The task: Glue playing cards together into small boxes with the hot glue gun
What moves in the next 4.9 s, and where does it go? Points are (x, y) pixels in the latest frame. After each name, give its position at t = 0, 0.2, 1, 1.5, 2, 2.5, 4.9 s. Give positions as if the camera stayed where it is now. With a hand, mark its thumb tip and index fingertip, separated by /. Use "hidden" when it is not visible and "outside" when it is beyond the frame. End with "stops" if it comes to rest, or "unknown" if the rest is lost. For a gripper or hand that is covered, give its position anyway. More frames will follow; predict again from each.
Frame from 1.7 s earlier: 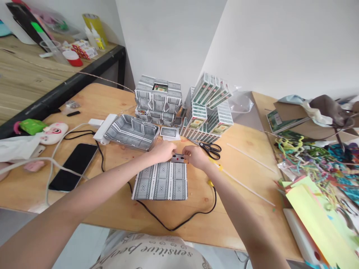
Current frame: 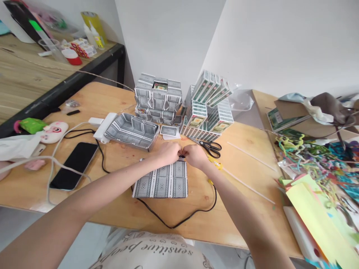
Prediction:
right hand: (188, 155)/(183, 157) (187, 156)/(183, 158) (186, 157)/(185, 158) (188, 156)/(184, 158) (187, 156)/(185, 157) (182, 157)/(180, 156) (189, 162)/(184, 165)

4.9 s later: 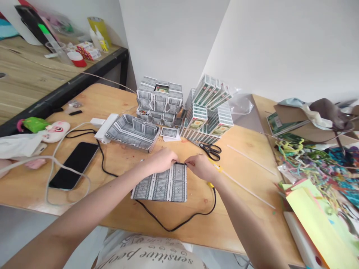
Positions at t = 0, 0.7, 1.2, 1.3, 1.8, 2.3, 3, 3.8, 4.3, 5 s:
yellow hot glue gun: (215, 170) (215, 170) (215, 170) (215, 170) (215, 170) (215, 170) (215, 170) (212, 166) (213, 166) (204, 156)
right hand: (189, 164)/(184, 167) (188, 165)/(184, 165) (188, 163)/(185, 166) (187, 162)/(184, 165) (185, 164)/(183, 167) (187, 168)/(182, 170) (191, 171)/(181, 164) (208, 172)/(217, 179) (207, 171)/(218, 174) (201, 169)/(213, 165)

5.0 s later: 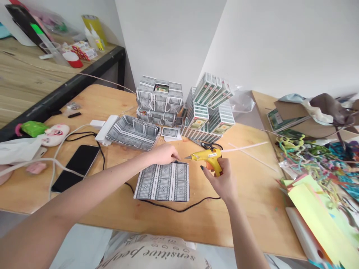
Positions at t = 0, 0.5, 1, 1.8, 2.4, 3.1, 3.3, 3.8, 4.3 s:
yellow hot glue gun: (209, 157) (200, 158) (199, 159) (198, 159) (198, 159) (201, 161) stops
left hand: (175, 160)/(182, 163) (175, 159)/(181, 163) (173, 159)/(180, 163) (173, 159)/(178, 161) (173, 159)/(179, 162) (174, 160)/(179, 163) (174, 160)/(179, 163) (174, 160)/(179, 163) (208, 150)/(218, 147)
right hand: (204, 169)/(216, 164) (202, 167)/(207, 163) (197, 169)/(205, 165) (204, 169)/(204, 166) (197, 169)/(204, 166) (206, 170)/(206, 168) (208, 170)/(207, 167) stops

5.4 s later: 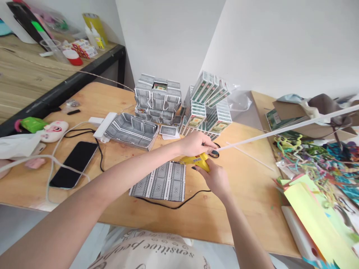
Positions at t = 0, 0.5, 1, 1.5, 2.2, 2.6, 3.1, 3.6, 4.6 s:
yellow hot glue gun: (198, 161) (200, 160) (198, 162) (198, 162) (201, 164) (205, 164) (208, 165) (221, 168) (214, 176)
left hand: (212, 150)/(218, 152) (181, 148)/(186, 149) (173, 160)/(176, 162) (172, 160)/(175, 163) (173, 160)/(178, 163) (178, 174)/(181, 162) (178, 174)/(180, 162) (178, 174)/(181, 162) (176, 171)/(178, 164)
right hand: (196, 166)/(204, 169) (195, 167)/(203, 168) (196, 168)/(201, 162) (198, 170)/(200, 171) (201, 172)/(203, 173) (205, 173)/(206, 174) (208, 174)/(210, 175) (215, 175)/(223, 177) (191, 172)/(182, 164)

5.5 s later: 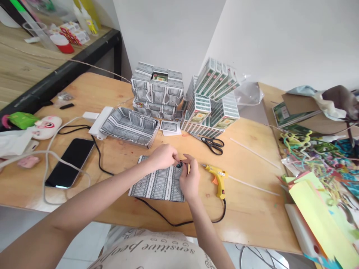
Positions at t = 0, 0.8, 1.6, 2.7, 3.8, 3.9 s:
black-and-white patterned playing card box: (159, 179) (160, 180) (161, 180) (161, 180) (178, 173) (179, 173)
left hand: (177, 163)/(178, 164) (175, 162)/(177, 164) (176, 163)/(178, 164) (181, 171)/(185, 165) (179, 200)/(175, 199) (179, 199)/(173, 197)
right hand: (186, 166)/(184, 158) (186, 163)/(179, 161) (187, 164)/(180, 163) (187, 185)/(188, 175) (203, 177)/(195, 169) (201, 177)/(194, 169)

